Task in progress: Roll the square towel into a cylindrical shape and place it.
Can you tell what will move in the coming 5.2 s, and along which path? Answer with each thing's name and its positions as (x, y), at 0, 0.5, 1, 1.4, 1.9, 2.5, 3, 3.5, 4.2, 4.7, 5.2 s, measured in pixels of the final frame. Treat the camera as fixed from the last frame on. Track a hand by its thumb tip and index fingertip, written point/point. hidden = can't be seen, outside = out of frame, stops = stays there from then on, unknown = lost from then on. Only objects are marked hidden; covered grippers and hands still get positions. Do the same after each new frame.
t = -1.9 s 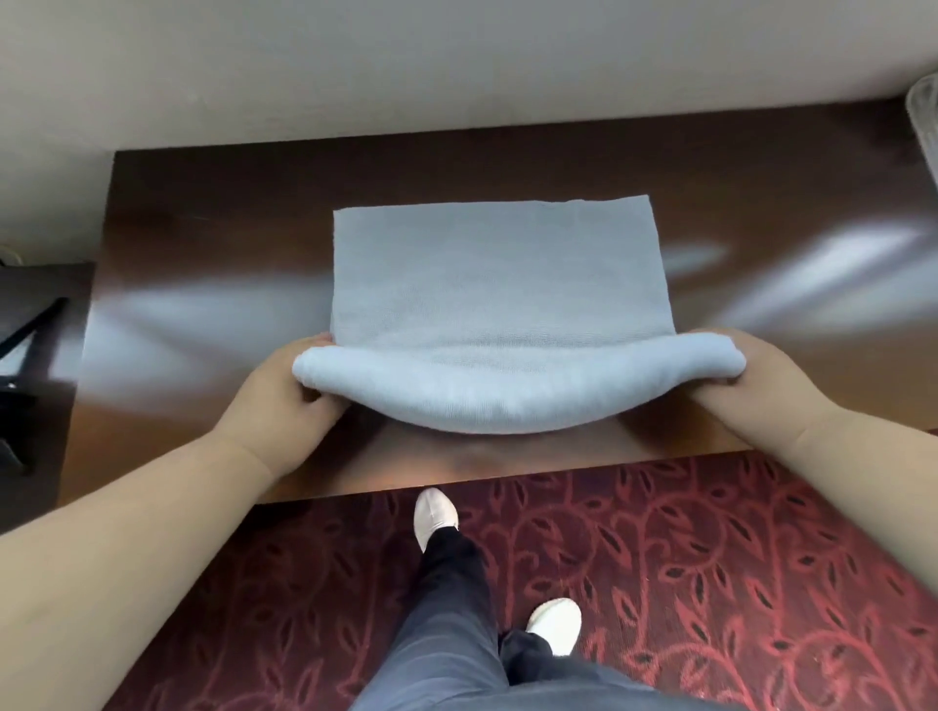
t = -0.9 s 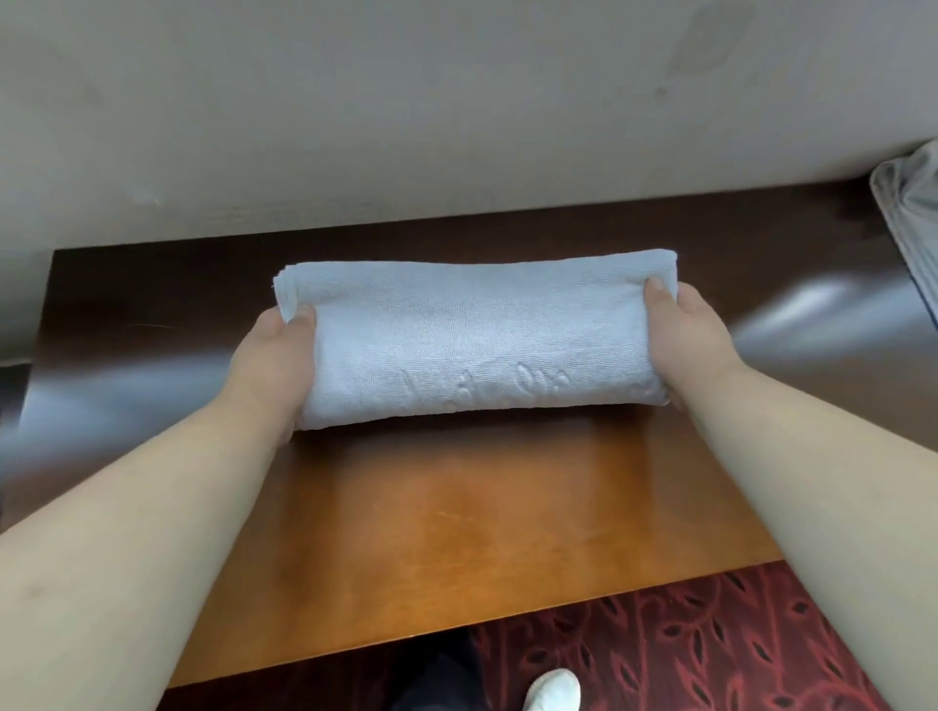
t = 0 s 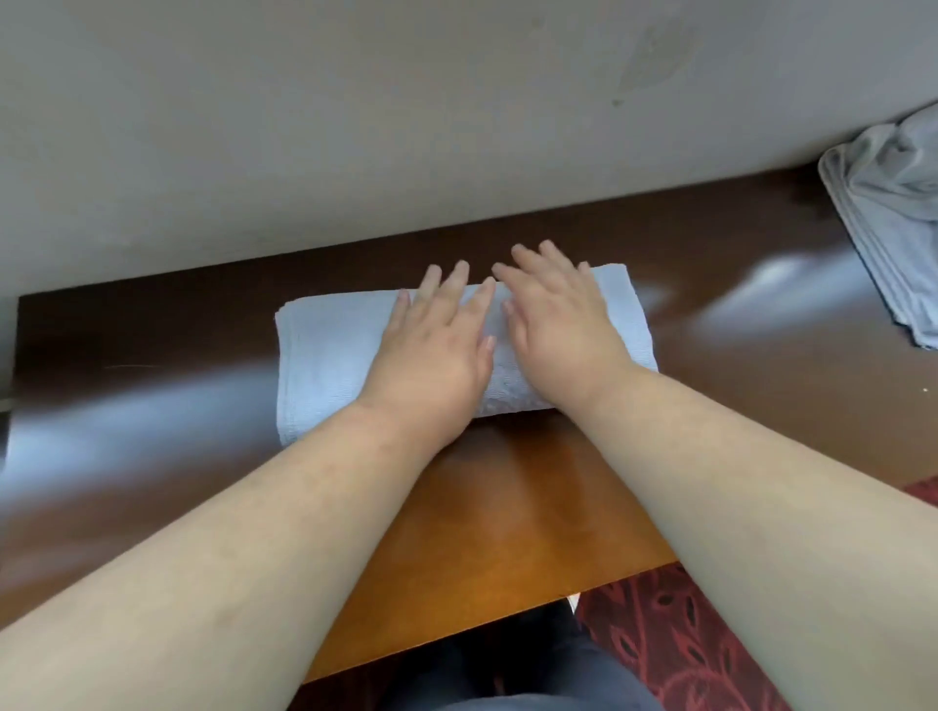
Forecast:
white embossed towel: (491, 352) (467, 353) (464, 355) (461, 355) (459, 355) (444, 357) (532, 366) (461, 349) (437, 355) (184, 323) (180, 335)
left hand: (484, 330)/(480, 273) (446, 332)/(418, 279) (427, 332)/(401, 279) (327, 349)/(259, 343) (287, 348)/(289, 350) (284, 342)/(244, 339) (609, 276)/(575, 275) (387, 300)/(329, 273) (242, 344)/(266, 377) (3, 331)/(28, 350) (11, 316)/(20, 361)
right hand: (510, 298)/(503, 262) (510, 327)/(525, 272) (523, 314)/(545, 259) (587, 323)/(606, 286) (581, 327)/(592, 286) (635, 326)/(618, 308) (628, 373)/(617, 385) (620, 314)/(610, 336) (558, 316)/(542, 330) (331, 271)/(347, 278) (342, 276)/(367, 288)

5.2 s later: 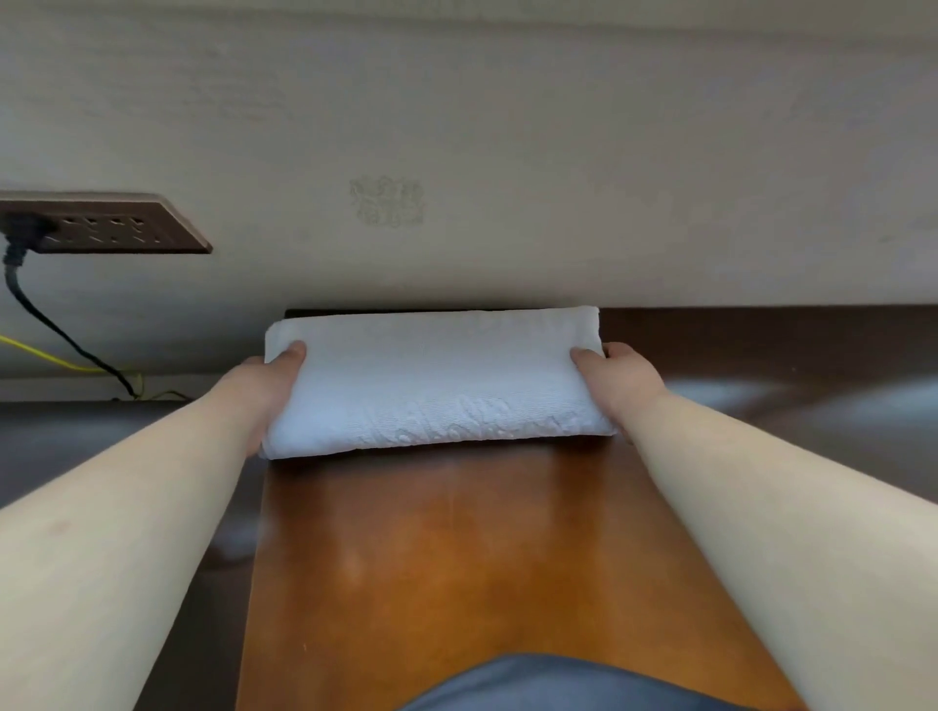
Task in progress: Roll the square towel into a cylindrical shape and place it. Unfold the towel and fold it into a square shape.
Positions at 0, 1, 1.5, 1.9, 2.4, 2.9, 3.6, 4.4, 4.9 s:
white embossed towel: (437, 378) (678, 425) stops
left hand: (295, 333)/(270, 364) (698, 389)/(698, 317) outside outside outside outside outside outside outside
right hand: (576, 347)/(583, 356) (820, 413)/(833, 344) outside outside outside outside outside outside outside

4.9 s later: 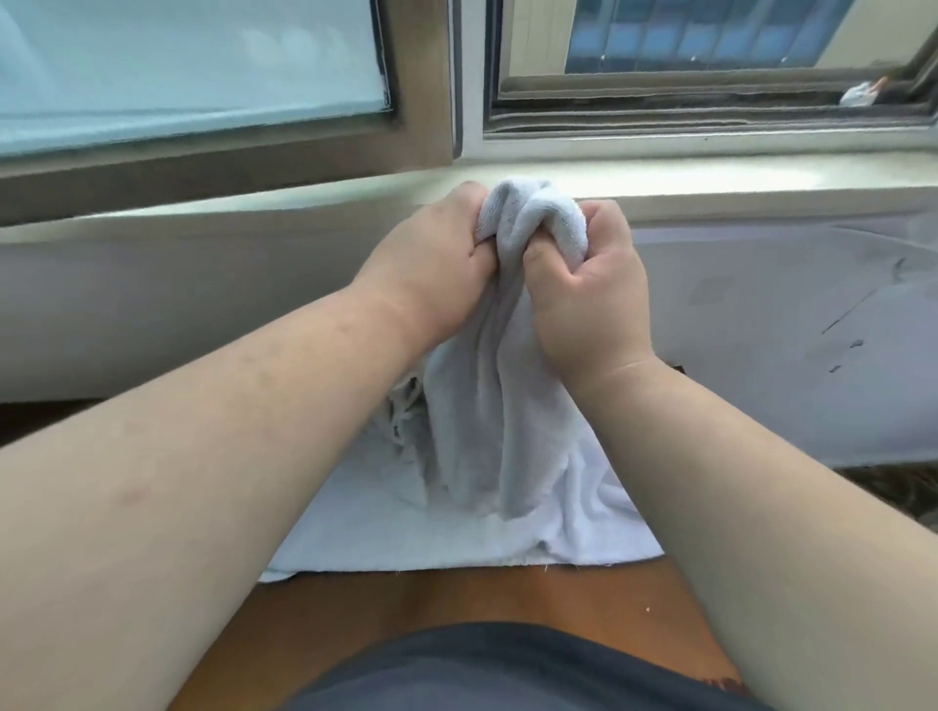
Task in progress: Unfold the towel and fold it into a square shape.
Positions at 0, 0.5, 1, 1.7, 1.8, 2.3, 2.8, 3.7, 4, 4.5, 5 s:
white frayed towel: (495, 381) (233, 453) outside outside outside outside outside (21, 522) (69, 530) outside outside
left hand: (492, 238)/(503, 225) (132, 257)/(133, 256) outside outside outside outside outside (111, 421)/(123, 418) (134, 459)/(165, 422) outside outside
right hand: (537, 235)/(547, 230) (150, 273)/(164, 258) outside outside outside outside outside (111, 521)/(118, 524) (165, 530)/(168, 539) outside/(37, 463) outside

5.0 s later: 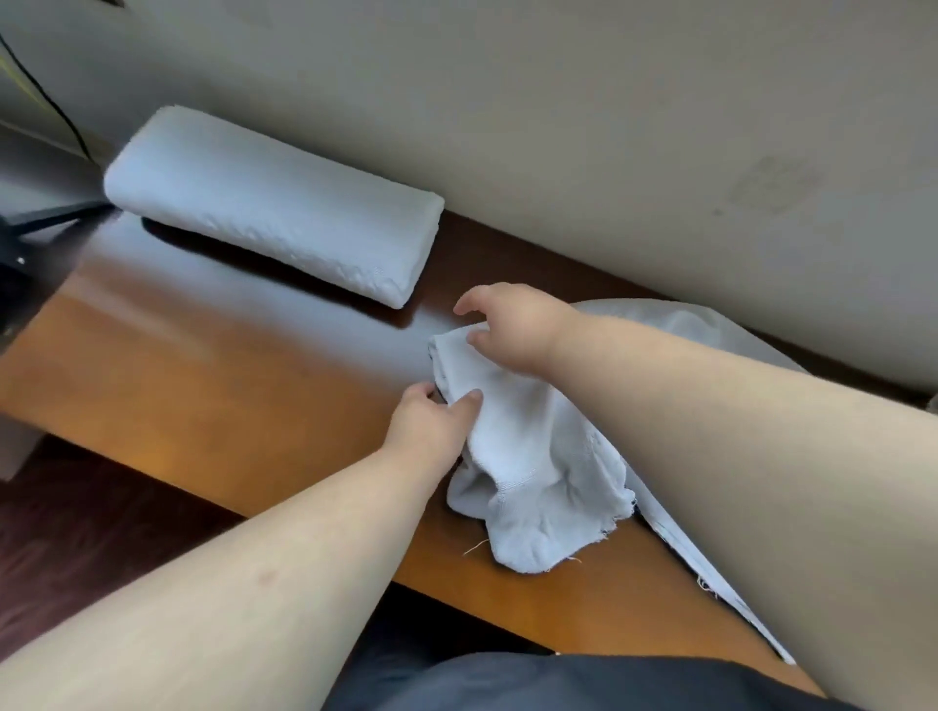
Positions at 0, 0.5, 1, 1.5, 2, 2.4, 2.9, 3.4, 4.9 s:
white frayed towel: (557, 432) (570, 419) (552, 391) (625, 397) (649, 410) (705, 457) (815, 475) (755, 479) (607, 461)
left hand: (474, 389)/(443, 388) (493, 385)/(482, 378) (409, 384)/(406, 389) (539, 444)/(554, 399) (603, 497)/(641, 446) (787, 619)/(845, 538) outside/(931, 575) (772, 544)/(784, 506) (490, 377)/(483, 379)
right hand: (471, 331)/(458, 302) (469, 270)/(485, 266) (474, 236)/(496, 227) (706, 443)/(743, 427) (795, 546)/(782, 567) (871, 556)/(841, 533) outside/(893, 585) outside/(914, 614) (508, 276)/(493, 285)

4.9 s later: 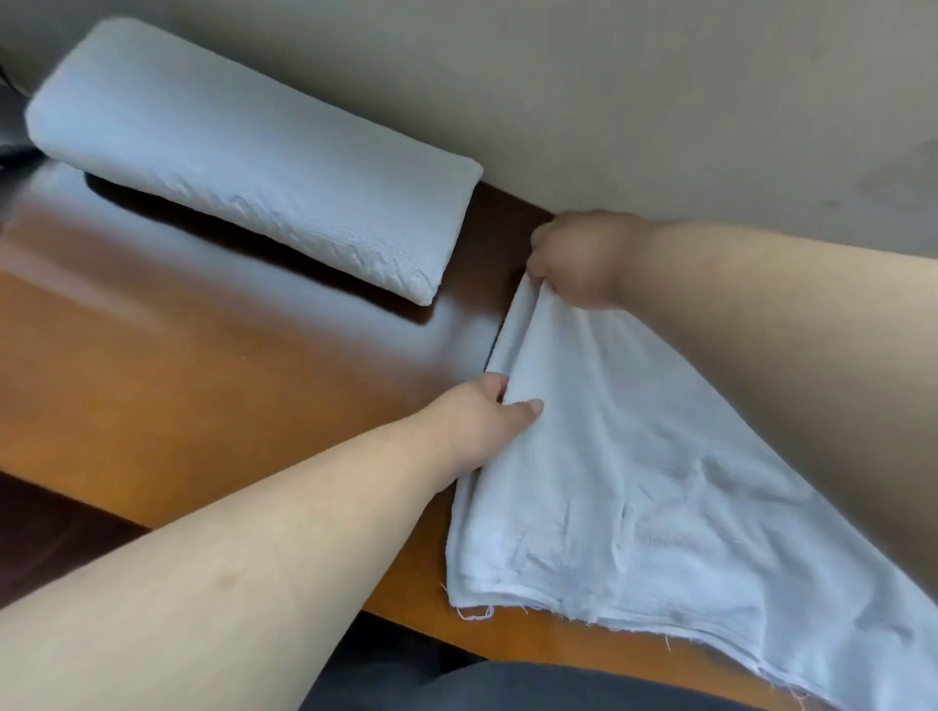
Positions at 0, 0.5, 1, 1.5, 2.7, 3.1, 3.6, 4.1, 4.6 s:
white frayed towel: (689, 506) (673, 475) (673, 497) (685, 515) (703, 516) (686, 532) (723, 533) (724, 509) (748, 532)
left hand: (541, 395)/(526, 392) (513, 473)/(492, 468) (459, 497)/(456, 508) (467, 504)/(454, 537) (415, 548)/(440, 513) (407, 535)/(439, 494) (446, 446)/(431, 426) (509, 251)/(505, 231) (591, 388)/(609, 340)
right hand: (556, 268)/(535, 277) (570, 235)/(553, 241) (562, 255)/(554, 239) (543, 256)/(534, 240) (446, 526)/(453, 515) (424, 559)/(417, 557) (405, 575)/(399, 536) (440, 594)/(418, 540) (486, 613)/(474, 567)

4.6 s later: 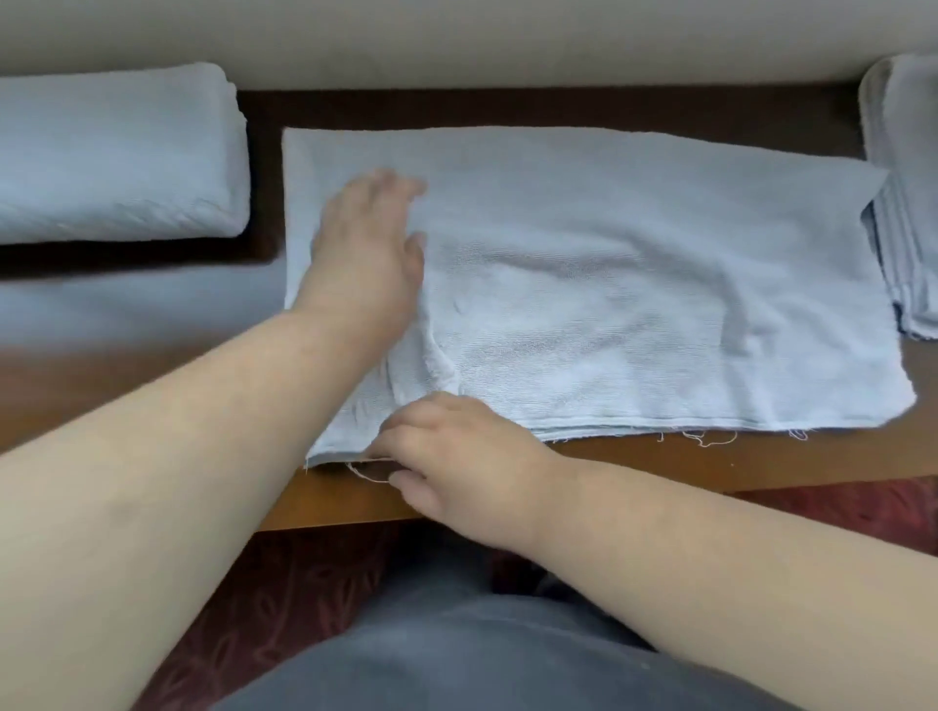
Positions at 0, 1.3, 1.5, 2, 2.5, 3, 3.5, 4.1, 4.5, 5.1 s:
white frayed towel: (594, 286) (603, 297) (595, 297) (633, 313) (724, 310) (698, 292) (580, 295) (612, 292) (607, 281) (600, 286)
left hand: (413, 231)/(407, 176) (549, 423)/(555, 359) (606, 418)/(616, 375) (738, 450)/(742, 383) (901, 365)/(932, 333) outside (915, 380)/(911, 352) (607, 419)/(595, 365) (611, 412)/(586, 367) (616, 409)/(581, 368)
right hand: (399, 473)/(375, 441) (732, 410)/(707, 381) (742, 402)/(716, 385) (857, 370)/(861, 359) outside/(931, 341) (918, 215)/(899, 204) (872, 231)/(874, 230) (852, 138)/(825, 170) (873, 146)/(873, 130) (851, 170)/(924, 119)

